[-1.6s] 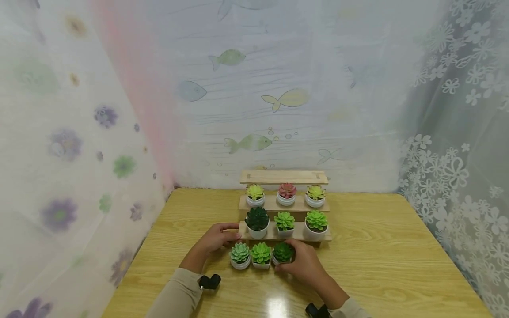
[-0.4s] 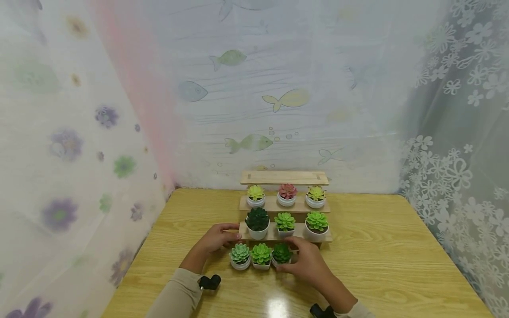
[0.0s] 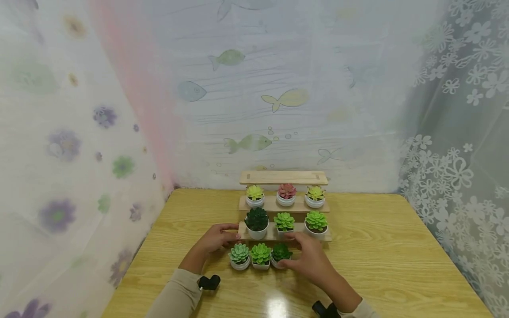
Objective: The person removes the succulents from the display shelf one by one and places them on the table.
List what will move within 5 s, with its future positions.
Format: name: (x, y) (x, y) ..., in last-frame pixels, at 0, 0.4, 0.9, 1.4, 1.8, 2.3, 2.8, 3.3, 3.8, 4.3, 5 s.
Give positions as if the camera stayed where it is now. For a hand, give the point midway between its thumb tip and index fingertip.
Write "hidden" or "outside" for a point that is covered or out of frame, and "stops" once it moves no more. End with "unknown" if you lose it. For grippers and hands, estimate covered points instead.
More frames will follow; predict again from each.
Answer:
right hand: (279, 248) (283, 241) (293, 224) (308, 204) (313, 197) (312, 194) (312, 195) (313, 196) (313, 195) (311, 193) (309, 199)

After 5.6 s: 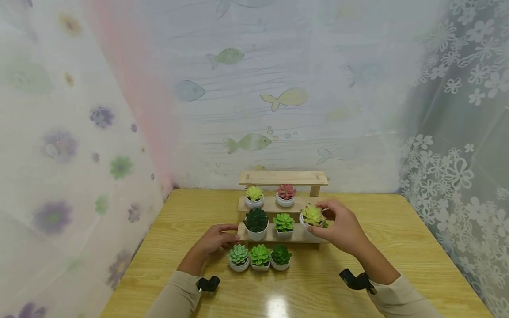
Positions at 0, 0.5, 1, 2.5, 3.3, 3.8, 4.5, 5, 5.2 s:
yellow-green succulent in white pot: (312, 217) (311, 229) (308, 244) (304, 258) stops
right hand: (308, 216) (306, 229) (303, 244) (299, 257) (298, 256) (297, 256) (301, 252) (300, 235) (298, 224)

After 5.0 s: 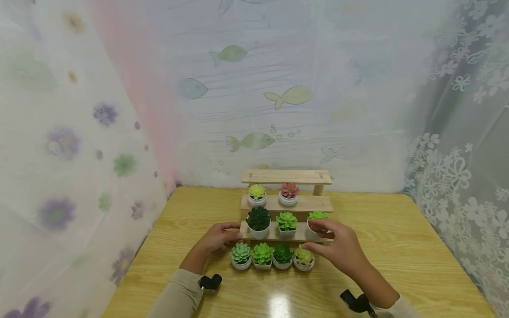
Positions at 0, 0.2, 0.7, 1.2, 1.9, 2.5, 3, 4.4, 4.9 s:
right hand: (302, 234) (301, 223) (297, 208) (295, 199) (289, 194) (286, 194) (287, 196) (287, 194) (292, 196)

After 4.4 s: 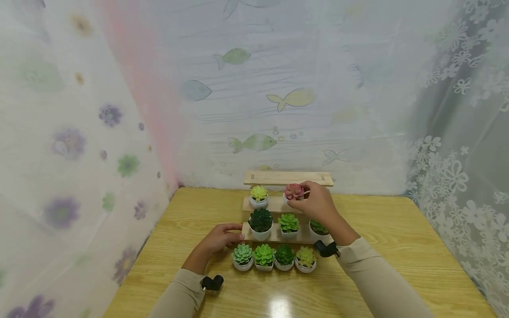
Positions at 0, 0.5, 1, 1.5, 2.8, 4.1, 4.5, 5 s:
pink-red succulent in white pot: (293, 194) (299, 199) (309, 210) (316, 223) (336, 250) (331, 257) stops
right hand: (289, 196) (294, 198) (304, 211) (311, 222) (329, 251) (327, 258) stops

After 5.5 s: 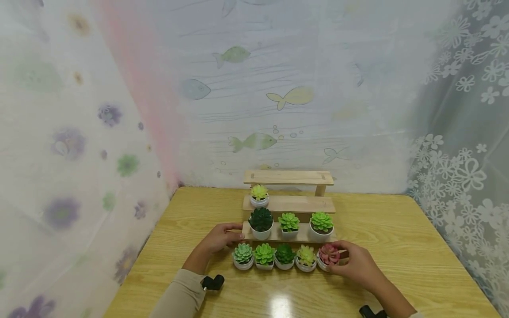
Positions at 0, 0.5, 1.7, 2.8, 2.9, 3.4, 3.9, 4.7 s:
right hand: (324, 256) (325, 254) (315, 229) (281, 197) (278, 196) (266, 193) (257, 193) (257, 194)

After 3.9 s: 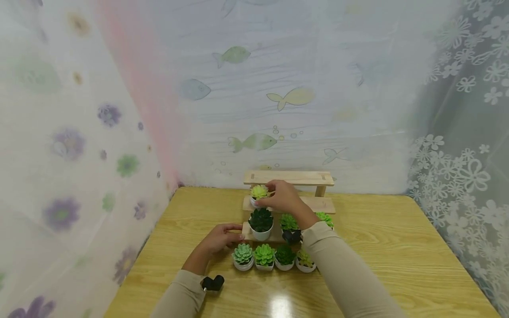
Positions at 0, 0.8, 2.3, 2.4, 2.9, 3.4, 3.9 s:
yellow-green succulent in white pot: (258, 195) (259, 195) (264, 213) (263, 216) (261, 238) (258, 261) (255, 272)
right hand: (257, 194) (257, 195) (262, 212) (261, 216) (259, 239) (255, 260) (252, 272)

